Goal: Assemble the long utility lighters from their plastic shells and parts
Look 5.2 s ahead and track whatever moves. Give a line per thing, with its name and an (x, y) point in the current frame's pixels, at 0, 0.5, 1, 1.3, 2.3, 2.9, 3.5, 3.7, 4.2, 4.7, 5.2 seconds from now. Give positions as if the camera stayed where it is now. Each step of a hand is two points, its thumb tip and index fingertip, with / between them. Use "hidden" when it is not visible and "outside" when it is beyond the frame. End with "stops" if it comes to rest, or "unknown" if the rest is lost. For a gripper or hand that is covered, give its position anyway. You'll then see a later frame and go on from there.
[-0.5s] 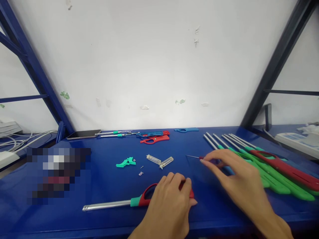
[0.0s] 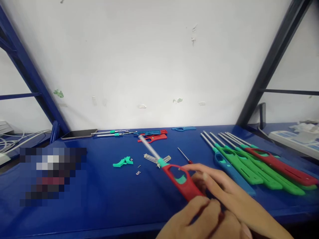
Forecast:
red long utility lighter: (177, 177) (214, 153) (205, 158) stops
blue plastic lighter shell half: (148, 133) (148, 133) (148, 133) (148, 133) (153, 148) (148, 198) stops
metal nozzle tube with green collar and wires: (116, 135) (116, 135) (116, 135) (116, 135) (116, 135) (116, 135) (116, 132) (116, 131) (127, 150) (123, 189) (129, 195)
right hand: (198, 174)/(184, 170) (211, 155)/(209, 152) (208, 152)/(210, 150) (172, 143)/(169, 137) (169, 152)/(156, 142) (150, 164)/(149, 161) unknown

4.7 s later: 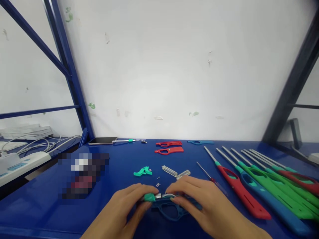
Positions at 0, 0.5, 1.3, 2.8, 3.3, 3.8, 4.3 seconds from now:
blue plastic lighter shell half: (175, 208) (174, 210) (173, 210) (181, 207) (183, 207) stops
metal nozzle tube with green collar and wires: (150, 197) (152, 205) (150, 202) (151, 202) (150, 201) (124, 200) (128, 199)
green plastic trigger: (140, 173) (140, 173) (140, 173) (140, 173) (141, 173) (168, 198) (172, 204)
left hand: (147, 202)/(156, 191) (144, 206)/(157, 200) (140, 204)/(157, 195) (150, 203)/(158, 192) (136, 172)/(137, 176) (162, 193)/(172, 201) (169, 204)/(181, 206)
right hand: (174, 198)/(165, 197) (175, 206)/(159, 206) (177, 204)/(158, 203) (188, 206)/(187, 210) stops

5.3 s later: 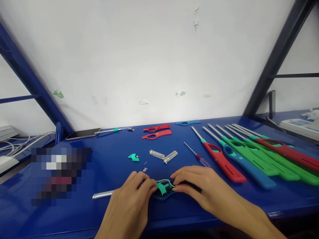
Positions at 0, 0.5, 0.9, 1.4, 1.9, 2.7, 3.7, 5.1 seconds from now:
metal nozzle tube with green collar and wires: (104, 195) (110, 191) (109, 191) (111, 190) (112, 188) (115, 187) (140, 183) (132, 190)
left hand: (151, 183)/(156, 189) (149, 184)/(159, 190) (153, 183)/(160, 190) (156, 184)/(161, 189) (147, 183)/(162, 182) (151, 188)/(163, 185) (144, 193)/(159, 179) (122, 196)/(146, 193)
right hand: (174, 187)/(172, 188) (175, 185)/(175, 188) (175, 186)/(175, 188) (176, 185)/(176, 190) (175, 185)/(174, 187) (175, 187)/(175, 190) (176, 191)/(175, 196) (175, 190)/(175, 195)

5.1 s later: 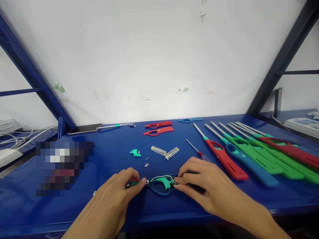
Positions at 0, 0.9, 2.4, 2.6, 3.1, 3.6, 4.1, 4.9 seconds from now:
blue plastic lighter shell half: (170, 186) (172, 186) (172, 188) (172, 187) (179, 183) stops
metal nozzle tube with green collar and wires: (135, 184) (142, 184) (105, 195) (104, 195) (135, 192) stops
small metal valve lever: (147, 165) (147, 165) (147, 165) (147, 165) (147, 163) (147, 163) (146, 156) (161, 151)
left hand: (124, 189)/(147, 187) (141, 185)/(148, 187) (148, 179)/(161, 183) (145, 180)/(160, 182) (143, 169)/(155, 166) (141, 163)/(145, 166) (146, 154)/(146, 159) (164, 146)/(162, 149)
right hand: (177, 185)/(177, 190) (176, 187)/(175, 186) (177, 188)/(171, 180) (176, 188)/(171, 182) (179, 169)/(170, 167) (180, 155)/(176, 162) (174, 159)/(171, 161) (170, 156)/(167, 155)

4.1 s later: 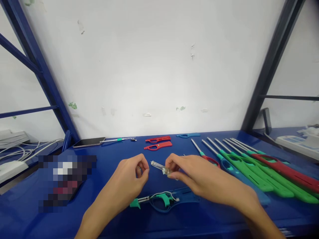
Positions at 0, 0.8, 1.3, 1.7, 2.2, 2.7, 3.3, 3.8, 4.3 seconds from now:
metal nozzle tube with green collar and wires: (136, 203) (136, 203) (136, 203) (136, 203) (136, 203) (136, 203) (136, 203) (120, 207) (107, 210)
clear plastic fuel tank: (168, 171) (167, 167) (166, 166) (166, 163) (169, 168) (170, 168) (177, 154) (177, 188) (174, 189)
small metal valve lever: (147, 170) (160, 165) (160, 165) (159, 164) (163, 170) (163, 171) (170, 153) (174, 197) (171, 197)
left hand: (147, 168)/(147, 174) (162, 161)/(161, 164) (160, 162)/(161, 164) (157, 160)/(148, 165) (157, 166)/(136, 185) (153, 169)/(137, 199) (162, 171)/(166, 170) unknown
right hand: (172, 174)/(170, 176) (168, 171)/(165, 170) (171, 166)/(163, 166) (173, 163)/(160, 164) (181, 162)/(165, 169) (182, 163)/(164, 169) (177, 159)/(170, 155) (181, 185)/(179, 196) (180, 181)/(178, 193)

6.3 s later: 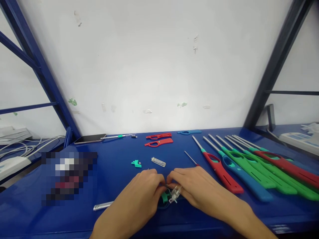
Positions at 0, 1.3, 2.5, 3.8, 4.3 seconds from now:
metal nozzle tube with green collar and wires: (105, 206) (110, 204) (117, 196) stops
clear plastic fuel tank: (176, 193) (180, 182) (181, 186) (182, 188) (184, 188)
small metal valve lever: (172, 200) (175, 183) (178, 188) (179, 189) (181, 189)
left hand: (161, 184)/(163, 196) (169, 181)/(170, 191) (170, 185)/(172, 198) (171, 189)/(174, 201) (173, 218)/(176, 198)
right hand: (176, 184)/(171, 189) (179, 183)/(176, 188) (181, 181)/(197, 199) (182, 184)/(197, 201) (182, 181)/(186, 189)

